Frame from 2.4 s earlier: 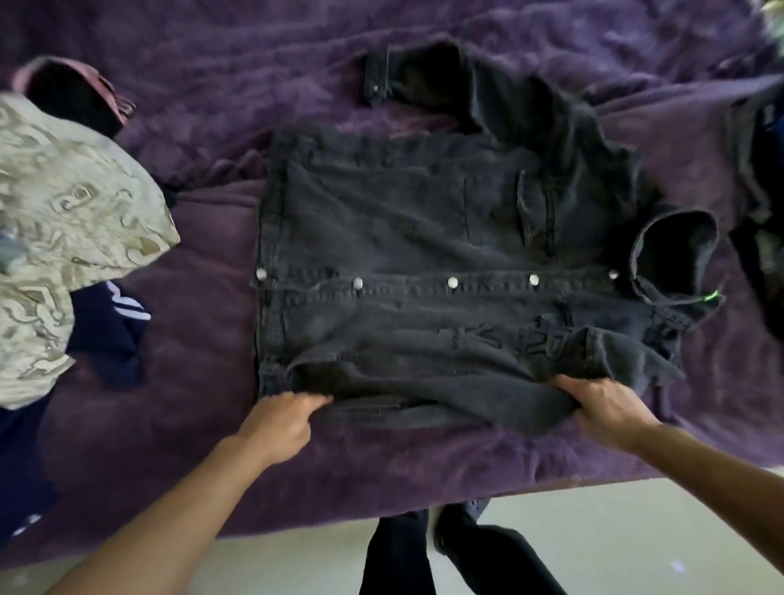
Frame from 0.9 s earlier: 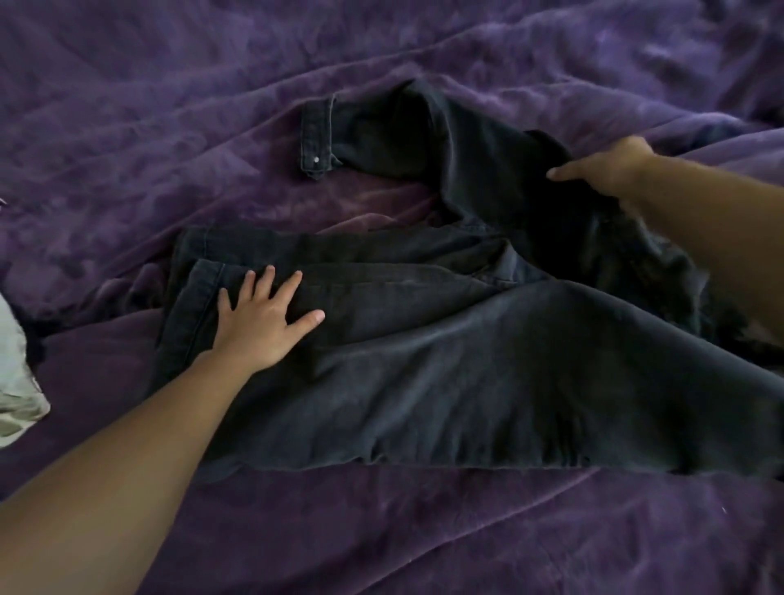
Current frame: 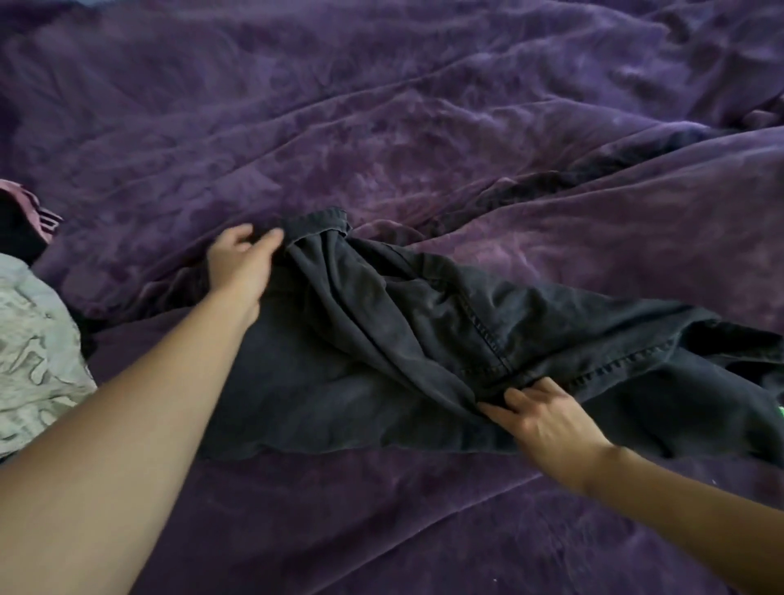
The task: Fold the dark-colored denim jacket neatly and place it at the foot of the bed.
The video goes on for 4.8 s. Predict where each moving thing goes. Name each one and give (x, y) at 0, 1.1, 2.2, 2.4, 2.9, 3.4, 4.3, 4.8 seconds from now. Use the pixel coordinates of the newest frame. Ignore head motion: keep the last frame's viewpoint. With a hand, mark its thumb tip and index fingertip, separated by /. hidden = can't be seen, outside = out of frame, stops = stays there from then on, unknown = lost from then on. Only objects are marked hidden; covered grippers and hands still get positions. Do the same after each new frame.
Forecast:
dark denim jacket: (472, 362) (432, 344) (425, 342) (421, 339) (439, 344) (457, 349) (361, 342) (358, 345)
left hand: (281, 232)/(258, 227) (209, 276)/(195, 242) (291, 280)/(280, 247) (260, 265)/(254, 248) (297, 343)/(280, 303) (488, 380)/(499, 333) (237, 356)/(258, 353) (375, 414)/(356, 366)
right hand: (531, 446)/(490, 409) (520, 222)/(532, 225) (436, 311)/(418, 283) (438, 314)/(415, 286) (454, 340)/(459, 298) (666, 347)/(700, 305) (320, 359)/(346, 302) (428, 329)/(425, 284)

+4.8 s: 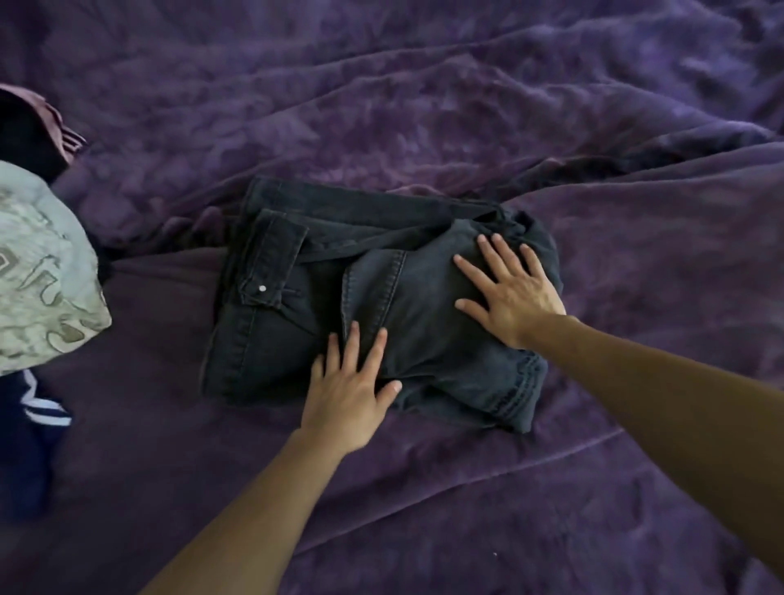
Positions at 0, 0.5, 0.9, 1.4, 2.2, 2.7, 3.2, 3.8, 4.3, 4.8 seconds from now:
dark denim jacket: (386, 307) (385, 300) (293, 281) (267, 288) (289, 293) (308, 362) outside hidden outside outside
left hand: (396, 377)/(381, 328) (415, 333)/(415, 289) (217, 264)/(267, 270) (220, 350)/(200, 301) (240, 250)/(217, 218) (270, 322)/(229, 260) outside/(664, 502) unknown
right hand: (460, 299)/(460, 255) (513, 306)/(514, 311) (236, 244)/(337, 193) (234, 232)/(250, 169) (294, 296)/(345, 253) (328, 373)/(391, 316) outside unknown

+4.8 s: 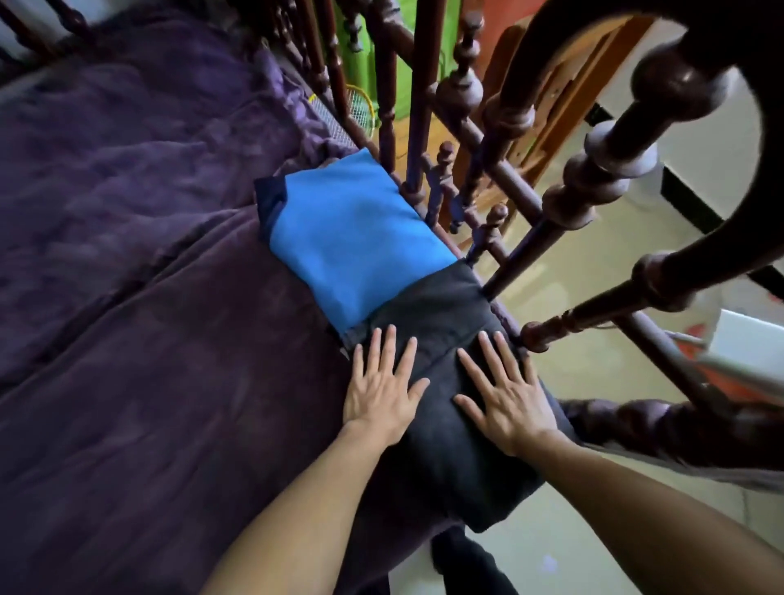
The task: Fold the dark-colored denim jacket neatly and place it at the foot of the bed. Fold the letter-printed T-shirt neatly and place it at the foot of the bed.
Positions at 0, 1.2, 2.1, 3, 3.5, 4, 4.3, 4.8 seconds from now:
left hand: (424, 376)/(408, 333) outside outside outside unknown
right hand: (458, 392)/(468, 349) outside outside outside unknown

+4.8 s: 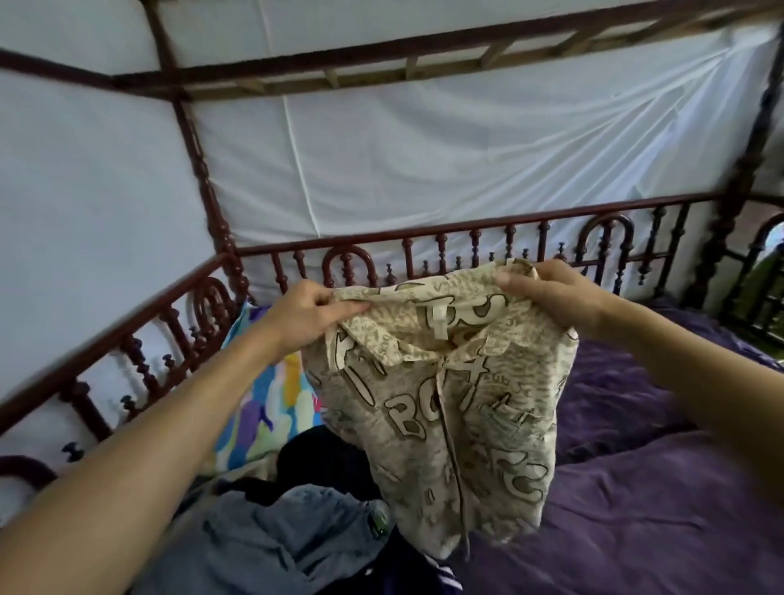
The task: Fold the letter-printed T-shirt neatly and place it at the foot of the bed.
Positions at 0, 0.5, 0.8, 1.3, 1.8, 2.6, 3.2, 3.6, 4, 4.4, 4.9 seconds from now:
beige letter-printed shirt: (443, 411) (388, 419) (458, 483) (611, 557) outside outside (640, 581) (648, 573) (646, 567) (633, 568) (654, 583)
left hand: (371, 305)/(335, 326) (290, 319)/(278, 312) (346, 312)/(335, 314) (577, 353)/(576, 361) (673, 413)/(669, 413) (493, 472)/(494, 476) outside outside outside outside outside
right hand: (494, 282)/(495, 304) (456, 338)/(459, 346) (569, 398)/(561, 401) outside outside (631, 443)/(623, 448) outside/(708, 584) outside outside outside outside

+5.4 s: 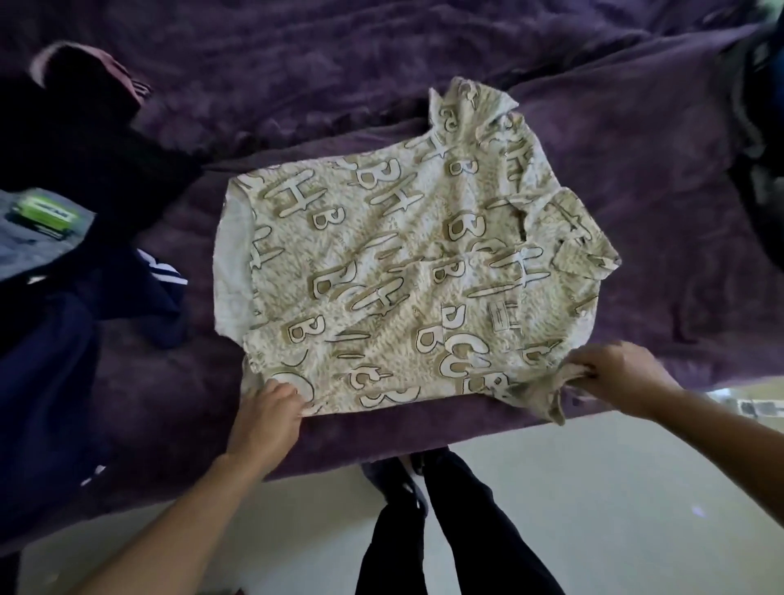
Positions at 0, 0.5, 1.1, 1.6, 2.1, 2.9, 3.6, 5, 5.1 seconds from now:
beige letter-printed shirt: (410, 276) (408, 212) (405, 217) (407, 186) (400, 205) (377, 171) (337, 206) (253, 233) (259, 231)
left hand: (293, 417)/(300, 412) (239, 216)/(236, 221) (356, 208)/(353, 187) (378, 170)/(379, 155) (441, 185)/(446, 168) (341, 206)/(355, 200) (378, 262)/(376, 241) (242, 306)/(223, 277) (253, 306)/(249, 252)
right hand: (569, 387)/(563, 375) (495, 119)/(504, 112) (454, 97)/(487, 87) (527, 158)/(495, 160) (502, 154)/(524, 164) (434, 165)/(406, 140) (399, 178)/(402, 149) (266, 212)/(259, 184) (269, 214)/(262, 185)

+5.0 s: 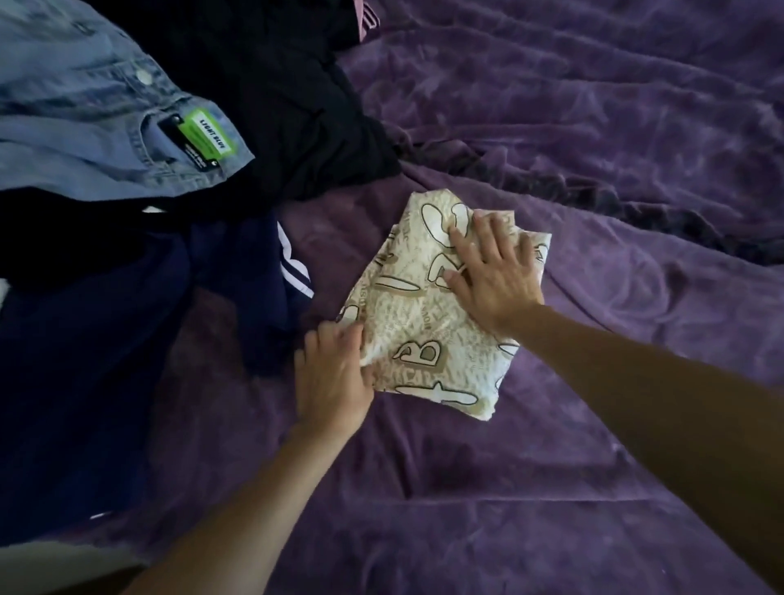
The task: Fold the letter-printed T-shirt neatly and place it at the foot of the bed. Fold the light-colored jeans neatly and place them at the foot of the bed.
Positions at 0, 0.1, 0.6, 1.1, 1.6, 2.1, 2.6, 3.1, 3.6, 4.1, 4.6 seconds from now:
beige letter-printed shirt: (435, 304) (440, 303) (449, 292) (479, 309) outside outside outside outside outside outside hidden
left hand: (363, 365)/(360, 319) (373, 369)/(407, 310) (371, 366)/(417, 310) (433, 379)/(478, 326) outside outside outside outside outside unknown
right hand: (448, 267)/(455, 224) (446, 266)/(454, 223) (432, 411)/(443, 323) (543, 397)/(522, 335) outside outside outside outside outside outside outside

